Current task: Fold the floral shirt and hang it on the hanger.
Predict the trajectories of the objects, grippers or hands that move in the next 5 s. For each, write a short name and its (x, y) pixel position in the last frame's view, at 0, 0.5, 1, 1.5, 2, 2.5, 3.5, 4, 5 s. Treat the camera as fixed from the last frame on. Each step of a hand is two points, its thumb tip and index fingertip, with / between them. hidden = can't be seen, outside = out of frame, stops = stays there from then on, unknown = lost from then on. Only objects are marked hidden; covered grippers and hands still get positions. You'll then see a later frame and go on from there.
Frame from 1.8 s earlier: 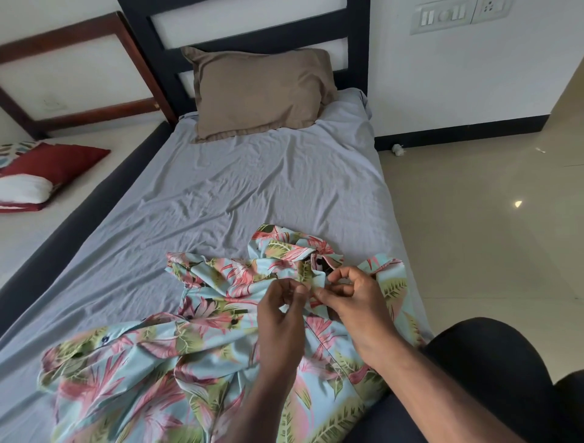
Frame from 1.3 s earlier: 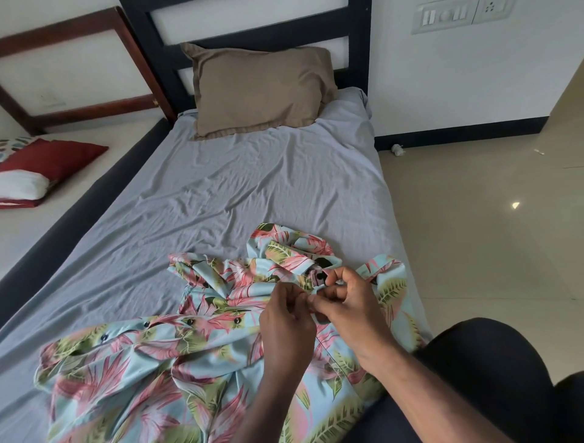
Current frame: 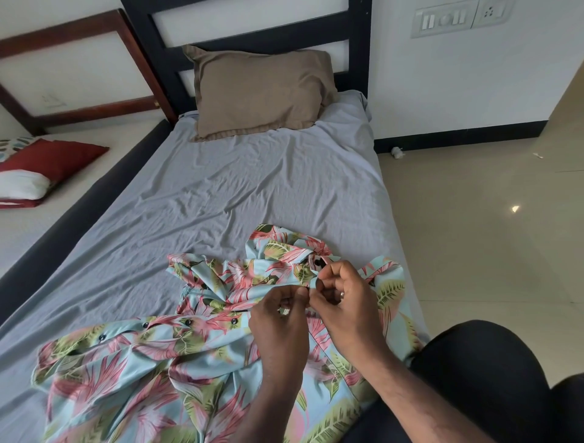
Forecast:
light blue floral shirt: (235, 343) (233, 342) (233, 344) (233, 344) (223, 345) (228, 346) (250, 345) (286, 354) (228, 352)
left hand: (302, 287)/(308, 289) (299, 291)/(307, 295) (304, 289)/(309, 298) (296, 287)/(308, 294) (286, 314)/(293, 307) (294, 321)/(300, 305) (225, 260)/(232, 264) (295, 286)/(298, 283) (299, 293)/(302, 294)
right hand: (307, 290)/(318, 282) (308, 294)/(311, 281) (304, 300)/(304, 285) (304, 296)/(312, 270) (311, 293)/(318, 296) (308, 299)/(315, 306) (313, 283)/(341, 311) (307, 301)/(306, 296) (313, 283)/(309, 300)

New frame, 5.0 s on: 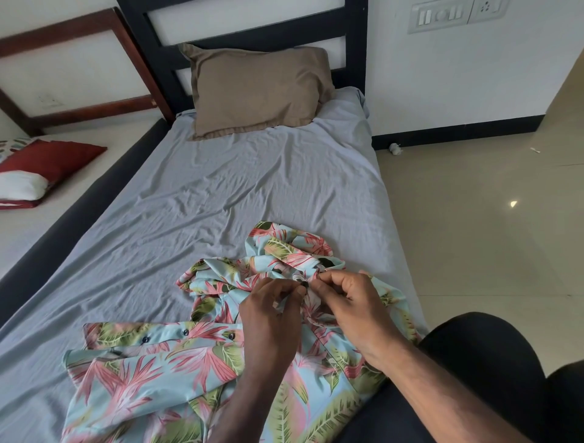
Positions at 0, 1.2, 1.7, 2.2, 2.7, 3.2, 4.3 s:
light blue floral shirt: (230, 347) (234, 347) (276, 351) (255, 343) (258, 337) (290, 355) (242, 341)
left hand: (299, 288)/(302, 289) (300, 283)/(308, 293) (284, 306)/(286, 306) (253, 286)/(250, 290) (241, 240)/(242, 235) (297, 280)/(300, 273) (313, 283)/(316, 279)
right hand: (313, 278)/(309, 295) (313, 288)/(308, 282) (336, 272)/(330, 265) (340, 269)/(345, 276) (343, 278)/(358, 288) (328, 292)/(323, 293) (321, 283)/(317, 288)

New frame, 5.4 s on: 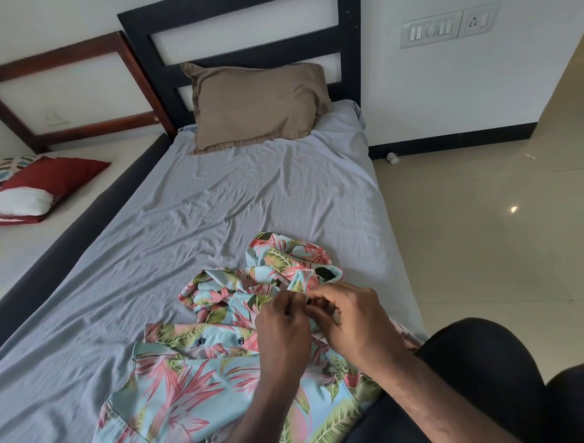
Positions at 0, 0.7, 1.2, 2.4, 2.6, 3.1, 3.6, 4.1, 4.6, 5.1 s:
light blue floral shirt: (246, 352) (246, 353) (238, 350) (279, 333) (284, 336) (250, 349) (247, 352) (242, 353) (241, 353) (249, 352)
left hand: (297, 296)/(305, 317) (298, 292)/(304, 321) (318, 320)/(310, 330) (231, 216)/(236, 213) (277, 259)/(284, 265) (318, 296)/(324, 291) (307, 290)/(313, 292) (303, 295)/(314, 307) (309, 294)/(319, 313) (308, 288)/(310, 319)
right hand: (304, 308)/(303, 294) (310, 302)/(304, 294) (329, 280)/(330, 280) (334, 281)/(341, 288) (332, 276)/(341, 288) (322, 292)/(323, 299) (317, 291)/(317, 298) (313, 298)/(311, 292) (310, 305)/(305, 300) (318, 306)/(314, 301)

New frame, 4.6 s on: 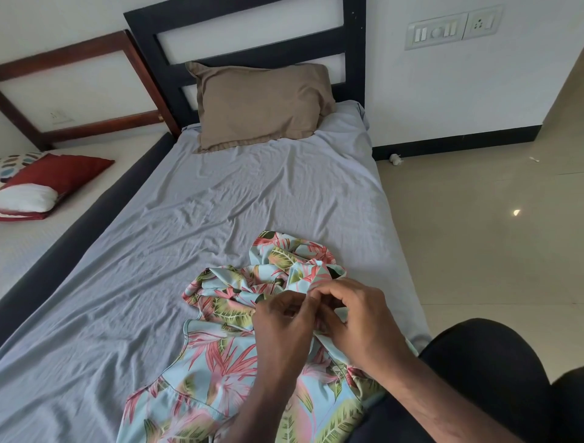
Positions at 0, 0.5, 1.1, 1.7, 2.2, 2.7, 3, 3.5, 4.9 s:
light blue floral shirt: (246, 349) (254, 348) (301, 359) (281, 337) (255, 258) (246, 311) (250, 313) (242, 316) (245, 315)
left hand: (314, 292)/(324, 311) (313, 286)/(315, 317) (325, 319)/(323, 266) (235, 282)/(236, 282) (225, 153)/(226, 144) (302, 294)/(315, 286) (324, 298)/(324, 287) (302, 292)/(304, 293) (307, 302)/(311, 314)
right hand: (315, 303)/(310, 297) (323, 304)/(319, 299) (320, 309)/(317, 280) (352, 288)/(353, 290) (321, 153)/(326, 161) (328, 286)/(332, 298) (323, 291)/(324, 296) (319, 291)/(326, 305) (314, 305)/(312, 297)

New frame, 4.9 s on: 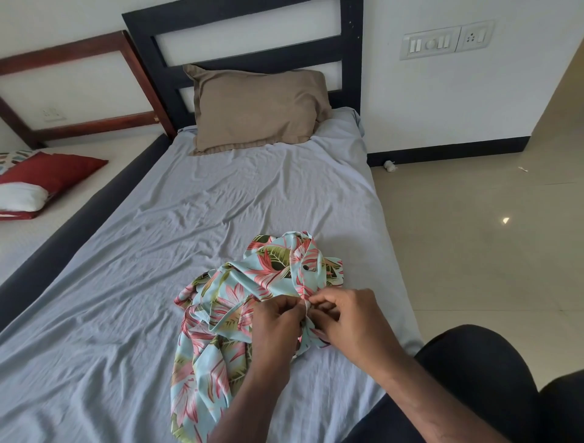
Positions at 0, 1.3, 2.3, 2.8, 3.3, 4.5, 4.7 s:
light blue floral shirt: (239, 320) (240, 319) (255, 318) (265, 327) (242, 318) stops
left hand: (301, 307)/(305, 319) (300, 299)/(309, 299) (229, 250)/(230, 248) (280, 288)/(283, 273) (319, 302)/(324, 292) (311, 305)/(315, 305) (310, 307)/(320, 305)
right hand: (308, 310)/(306, 302) (317, 312)/(308, 283) (326, 292)/(327, 297) (327, 285)/(331, 299) (322, 291)/(319, 296) (323, 302)/(315, 295) (321, 305)/(315, 298)

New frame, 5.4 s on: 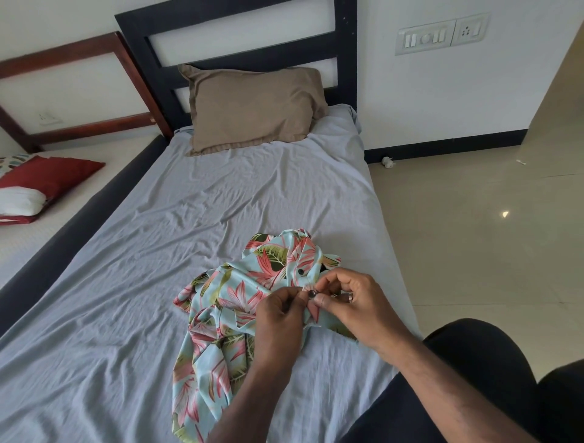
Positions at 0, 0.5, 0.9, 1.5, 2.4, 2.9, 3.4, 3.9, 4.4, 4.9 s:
light blue floral shirt: (239, 318) (231, 311) (261, 332) (267, 318) (289, 355) (282, 352) (298, 284) (198, 48) outside outside
left hand: (305, 291)/(317, 298) (296, 325)/(292, 303) (264, 316)/(262, 311) (315, 368)/(335, 365) (278, 290)/(282, 272) (297, 289)/(299, 272) (284, 209)/(294, 210) outside unknown
right hand: (314, 300)/(316, 291) (325, 278)/(333, 289) (338, 275)/(333, 273) (319, 291)/(326, 259) (331, 306)/(321, 289) (292, 297)/(305, 270) (310, 166)/(325, 187) outside unknown

